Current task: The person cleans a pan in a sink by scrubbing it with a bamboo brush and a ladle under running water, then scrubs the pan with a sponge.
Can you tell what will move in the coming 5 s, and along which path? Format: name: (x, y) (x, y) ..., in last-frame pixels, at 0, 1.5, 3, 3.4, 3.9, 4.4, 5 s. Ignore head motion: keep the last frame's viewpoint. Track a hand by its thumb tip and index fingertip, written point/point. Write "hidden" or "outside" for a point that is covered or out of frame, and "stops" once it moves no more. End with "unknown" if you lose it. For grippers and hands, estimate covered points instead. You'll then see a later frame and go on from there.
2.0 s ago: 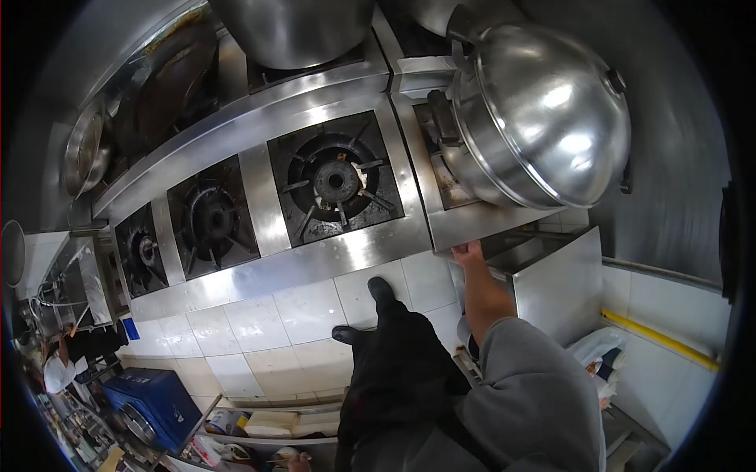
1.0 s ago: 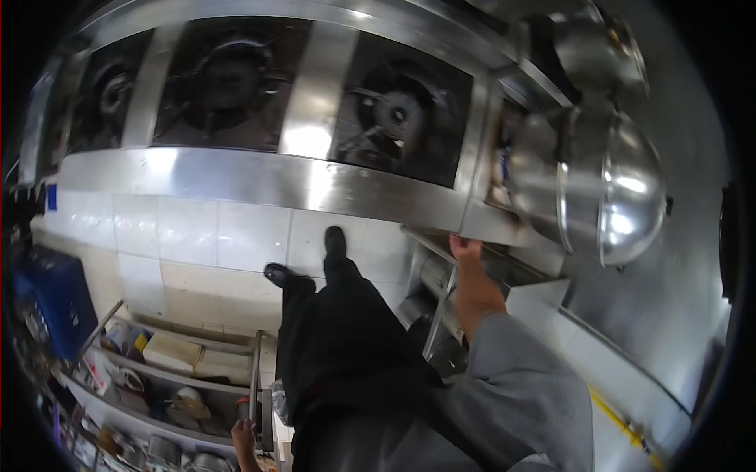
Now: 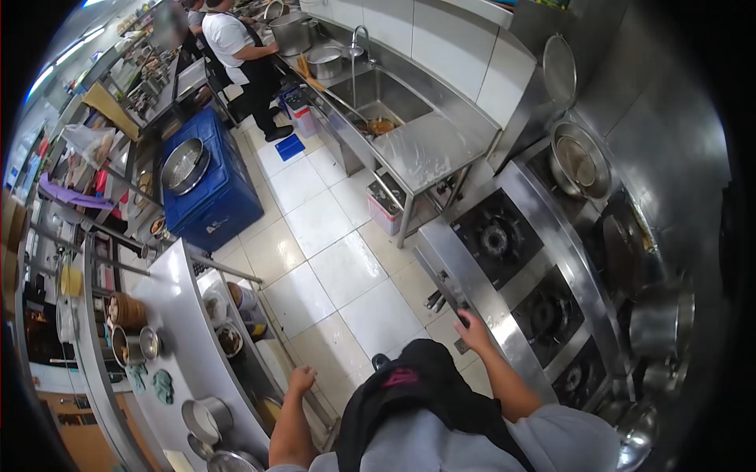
steel ladle with wooden handle: (343, 103) (334, 82) (355, 118) (353, 108) (347, 108) (358, 115) (369, 113)
bamboo wok brush: (305, 68) (305, 68) (325, 58) (354, 88) (356, 96) (354, 89) (350, 88)
left hand: (314, 367)/(314, 370) (310, 77)/(311, 77) (308, 65)/(317, 56) (340, 93)/(353, 88) stops
right hand: (454, 320)/(460, 310) (367, 63)/(376, 61) (352, 95)/(346, 96) (347, 91)/(345, 94) (337, 94)/(340, 94) (344, 102)/(344, 103) (354, 95)/(357, 96)

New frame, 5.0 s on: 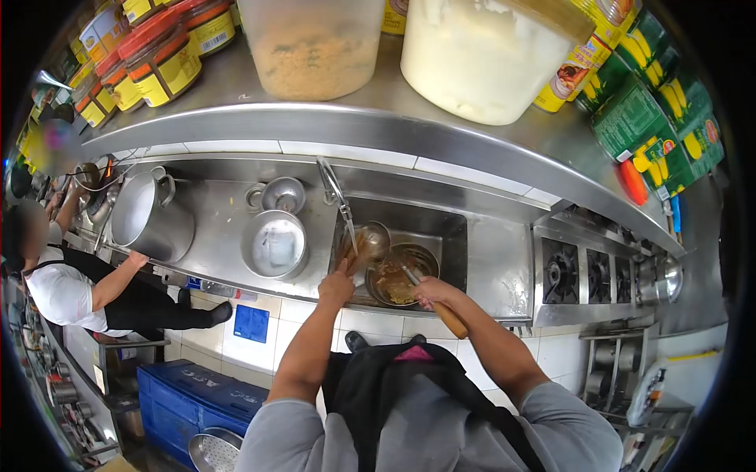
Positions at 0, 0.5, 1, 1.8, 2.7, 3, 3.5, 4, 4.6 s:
steel ladle with wooden handle: (410, 277) (384, 266) (355, 234) (400, 280) (421, 279) (425, 278) (429, 266) (418, 276) (416, 275)
bamboo wok brush: (350, 261) (336, 267) (328, 289) (381, 282) (377, 255) (383, 258) (342, 274) (374, 253) (365, 245)
left hand: (354, 279)/(349, 261) (341, 293)/(330, 272) (330, 319)/(317, 299) (363, 311)/(361, 286) (374, 274)/(368, 250) (375, 280)/(370, 257) (342, 297)/(331, 275) (362, 278)/(357, 257) (359, 272)/(351, 256)
right hand: (411, 289)/(417, 288) (382, 270)/(386, 273) (349, 224)/(352, 225) (402, 296)/(408, 295) (426, 296)/(434, 296) (428, 299)/(434, 297) (447, 299)/(451, 287) (437, 297)/(441, 298) (441, 293)/(449, 297)

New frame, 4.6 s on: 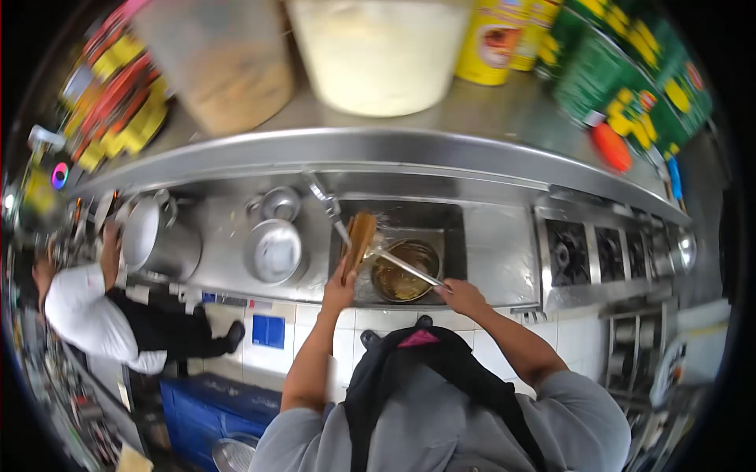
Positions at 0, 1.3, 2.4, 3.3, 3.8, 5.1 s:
steel ladle with wooden handle: (411, 270) (422, 265) (420, 273) (431, 267) (425, 264) (417, 267)
bamboo wok brush: (357, 245) (337, 254) (350, 249) stops
left hand: (354, 272)/(345, 257) (338, 276)/(327, 261) (344, 275)/(337, 257) (339, 271)/(334, 255) (340, 270)/(333, 256) (346, 273)/(340, 254)
right hand: (437, 286)/(446, 289) (448, 284)/(456, 300) (441, 283)/(457, 281) (454, 275)/(465, 267) (444, 269)/(455, 261) (435, 279)/(450, 281)

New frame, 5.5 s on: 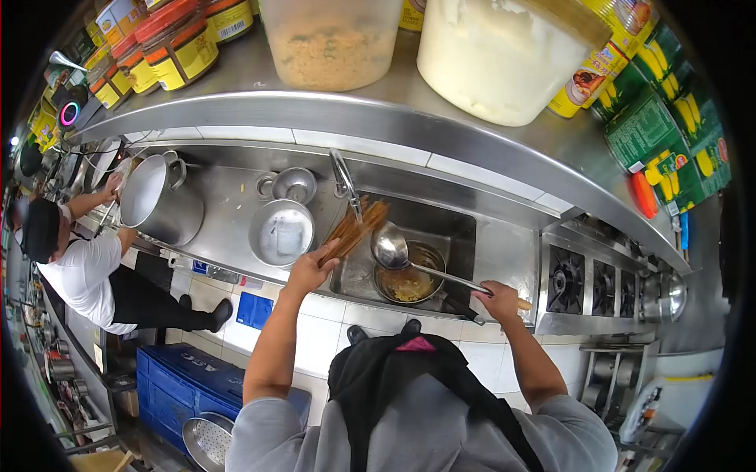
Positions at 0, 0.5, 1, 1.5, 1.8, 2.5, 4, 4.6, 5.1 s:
steel ladle with wooden handle: (444, 275) (450, 261) (431, 250) (425, 260) (414, 289) (420, 286) (362, 230) (396, 265) (414, 278)
bamboo wok brush: (352, 232) (347, 248) (359, 255) (367, 257) (346, 256) (374, 254) (317, 250) (329, 247) (329, 247)
left hand: (339, 258)/(336, 238) (339, 279)/(335, 258) (348, 289)/(343, 265) (358, 292)/(351, 268) (349, 286)/(342, 265) (367, 277)/(365, 259) (331, 270)/(330, 259) (386, 230)/(386, 233) (353, 232)/(366, 227)
right hand: (471, 291)/(481, 286) (471, 291)/(480, 298) (452, 281)/(467, 286) (443, 288)/(457, 292) (432, 298)/(437, 312) (422, 313)/(429, 308) (368, 224)/(370, 226) (397, 294)/(400, 291) (433, 322)/(439, 316)

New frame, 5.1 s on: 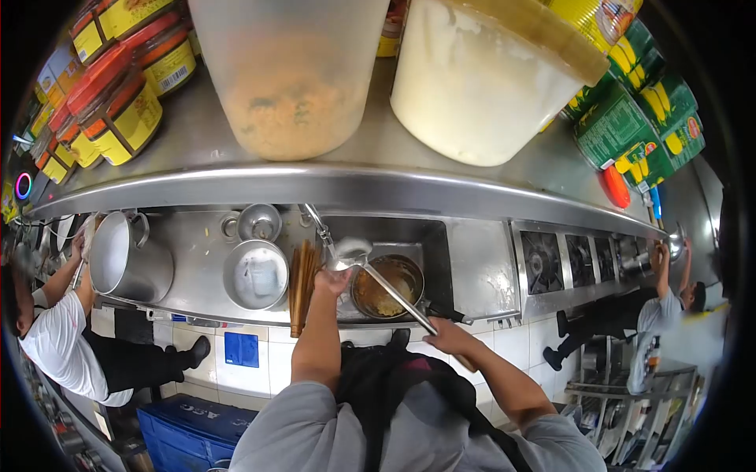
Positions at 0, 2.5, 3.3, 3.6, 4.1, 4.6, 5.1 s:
steel ladle with wooden handle: (396, 295) (377, 301) (410, 305) (412, 320) (469, 292) (557, 293) (552, 268)
left hand: (326, 259)/(338, 252) (338, 235)/(350, 241) (356, 257)/(343, 257) (384, 254)/(370, 235) (334, 247)/(336, 246) (351, 269)/(351, 272) (369, 294)/(363, 294)
right hand: (424, 335)/(428, 327) (413, 340)/(412, 336) (443, 349)/(440, 343) (422, 349)/(427, 354) (486, 349)/(485, 336) (550, 331)/(552, 326) (544, 295)/(550, 290)

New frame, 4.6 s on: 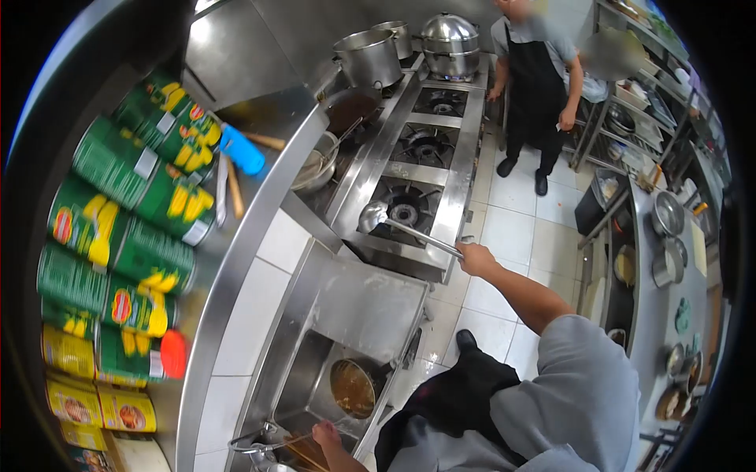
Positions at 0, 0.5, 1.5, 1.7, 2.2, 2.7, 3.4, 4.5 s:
steel ladle with wooden handle: (419, 236) (408, 204) (414, 208) stops
bamboo wok brush: (306, 454) (306, 454) (336, 424) (338, 413) (333, 409) hidden hidden hidden
dirty pan with black handle: (354, 388) (354, 388) (354, 388) (356, 382) (345, 391) (337, 407) (337, 395) hidden
left hand: (318, 419)/(320, 420) (341, 418)/(340, 421) (342, 433)/(333, 426) (354, 414)/(354, 411) (349, 413)/(349, 411) (342, 418)/(343, 418) (369, 395)/(370, 396) (368, 396)/(371, 402)
right hand: (463, 258)/(459, 251) (434, 224)/(433, 212) (327, 404)/(329, 393) (383, 377)/(380, 361) (361, 386)/(373, 374) (361, 401)/(370, 393) (358, 409)/(365, 402) (361, 403)/(367, 397)

